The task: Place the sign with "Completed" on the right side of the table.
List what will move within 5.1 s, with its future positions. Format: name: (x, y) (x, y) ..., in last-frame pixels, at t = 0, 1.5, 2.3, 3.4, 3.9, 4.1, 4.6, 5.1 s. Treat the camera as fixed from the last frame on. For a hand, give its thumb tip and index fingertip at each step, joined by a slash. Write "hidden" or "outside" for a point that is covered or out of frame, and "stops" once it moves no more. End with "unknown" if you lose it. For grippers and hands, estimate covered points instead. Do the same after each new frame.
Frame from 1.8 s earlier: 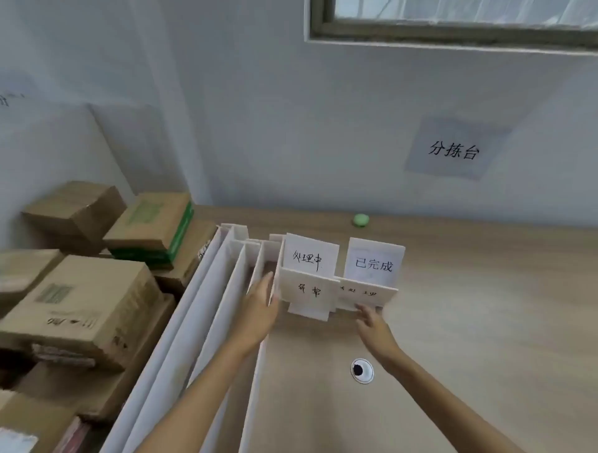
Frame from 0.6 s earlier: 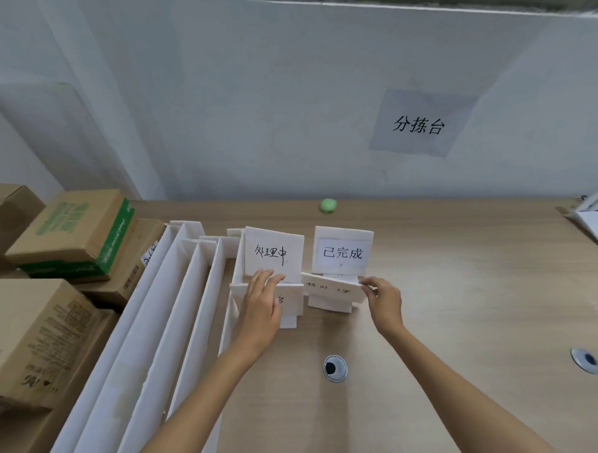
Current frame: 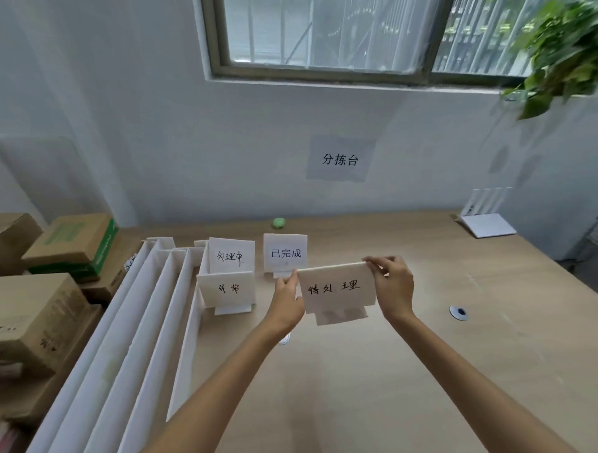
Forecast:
white sign reading 已完成 (Completed): (285, 253) (285, 253) (286, 253) (429, 257) (510, 266) (509, 263) (470, 272) (462, 278)
left hand: (301, 295)/(300, 269) (330, 289)/(322, 282) (282, 293)/(290, 288) (403, 264)/(393, 246) (499, 269)/(486, 258) (503, 262)/(489, 253) (476, 275)/(459, 266) (466, 286)/(442, 275)
right hand: (370, 263)/(363, 256) (382, 287)/(373, 273) (298, 247)/(302, 234) (475, 232)/(482, 224) (570, 266)/(560, 243) (567, 260)/(554, 242) (519, 268)/(503, 254) (504, 273)/(493, 258)

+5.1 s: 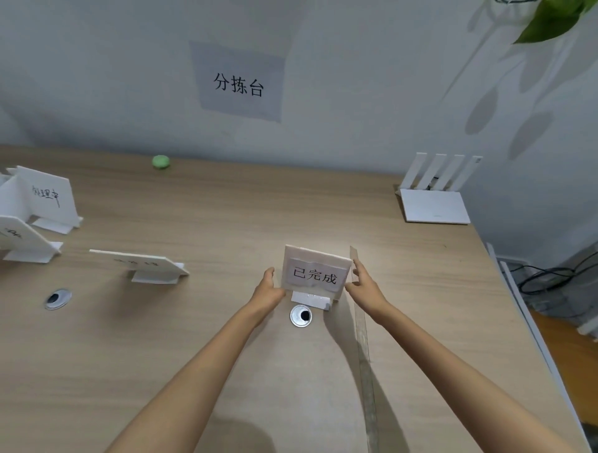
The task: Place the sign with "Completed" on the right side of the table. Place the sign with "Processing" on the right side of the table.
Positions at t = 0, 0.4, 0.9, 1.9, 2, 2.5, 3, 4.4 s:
white sign reading 处理中 (Processing): (47, 197) (47, 197) (47, 197) (47, 197) (47, 197) (47, 197) (33, 194) outside
left hand: (284, 289)/(272, 266) (253, 299)/(254, 280) (145, 341)/(161, 318) outside outside outside outside outside
right hand: (348, 283)/(351, 257) (352, 299)/(341, 281) (289, 325)/(266, 315) outside outside outside outside outside

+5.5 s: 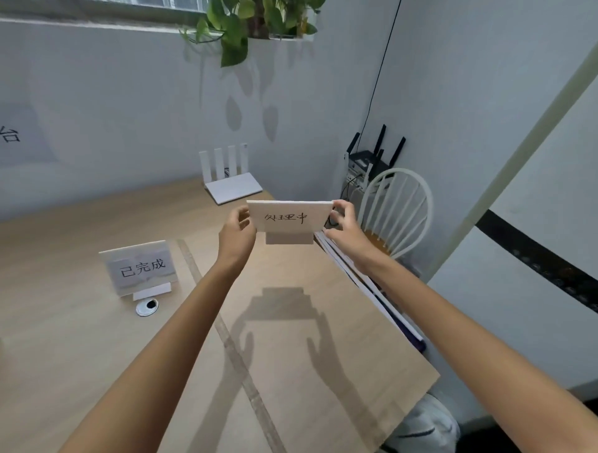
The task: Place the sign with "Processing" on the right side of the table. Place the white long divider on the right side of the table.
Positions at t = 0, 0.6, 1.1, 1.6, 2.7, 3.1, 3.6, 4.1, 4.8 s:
white sign reading 处理中 (Processing): (290, 218) (274, 224) (266, 226) stops
left hand: (252, 226)/(255, 208) (261, 225)/(255, 215) (255, 231)/(246, 224) (215, 278)/(221, 267) unknown
right hand: (325, 234)/(329, 205) (301, 214)/(298, 199) (291, 217)/(289, 204) (283, 257)/(273, 259) outside unknown

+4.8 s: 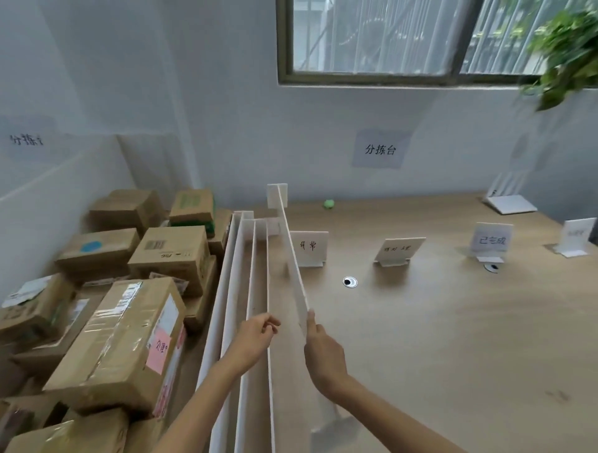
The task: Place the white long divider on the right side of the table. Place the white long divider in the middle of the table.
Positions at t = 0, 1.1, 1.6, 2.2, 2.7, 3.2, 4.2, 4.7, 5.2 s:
long white divider: (298, 285) (501, 280) outside outside outside outside hidden hidden hidden
left hand: (270, 323)/(281, 323) (551, 318)/(572, 322) outside outside outside outside outside outside outside
right hand: (318, 344)/(316, 305) outside outside outside outside outside outside outside (357, 438)/outside

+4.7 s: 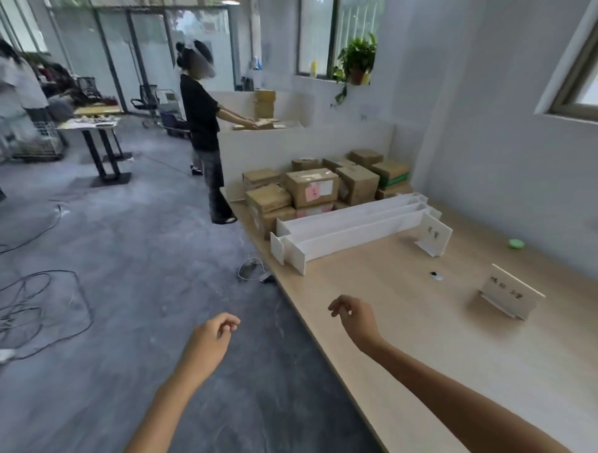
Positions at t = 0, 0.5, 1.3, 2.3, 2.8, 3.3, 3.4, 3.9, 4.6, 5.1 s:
long white divider: (364, 234) (364, 234) (356, 233) (419, 225) (562, 328) outside outside outside outside outside
left hand: (225, 329)/(241, 326) (247, 226)/(256, 226) (283, 201)/(287, 204) (345, 229)/(351, 236) (423, 309)/(430, 321) outside outside outside outside (368, 340)/(383, 348)
right hand: (345, 310)/(329, 313) (316, 238)/(310, 239) (309, 229)/(325, 233) (352, 243)/(376, 227) (462, 368)/(508, 343) outside outside outside outside (502, 440)/(487, 434)

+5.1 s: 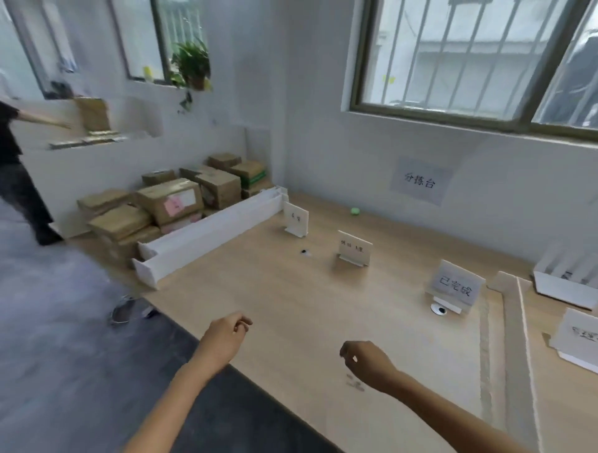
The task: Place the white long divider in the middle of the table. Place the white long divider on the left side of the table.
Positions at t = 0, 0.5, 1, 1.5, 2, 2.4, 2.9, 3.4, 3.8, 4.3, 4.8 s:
long white divider: (220, 235) (220, 235) (220, 235) (223, 236) (229, 244) (234, 239) (240, 233) (287, 262) (337, 292) (383, 311) (386, 328)
left hand: (240, 326)/(253, 326) (16, 358)/(37, 347) (71, 270)/(84, 264) (114, 234)/(123, 231) (139, 217)/(144, 219) (147, 216)/(151, 217) (165, 214)/(170, 217) (185, 258)/(190, 266) (233, 276)/(238, 284) (292, 286)/(299, 294) (299, 312)/(308, 318)
right hand: (350, 354)/(342, 355) (183, 332)/(179, 342) (176, 263)/(171, 268) (172, 239)/(181, 243) (170, 243)/(189, 243) (185, 237)/(200, 226) (185, 236)/(202, 219) (201, 293)/(222, 266) (271, 314)/(293, 291) (352, 341)/(366, 315) (373, 368)/(380, 345)

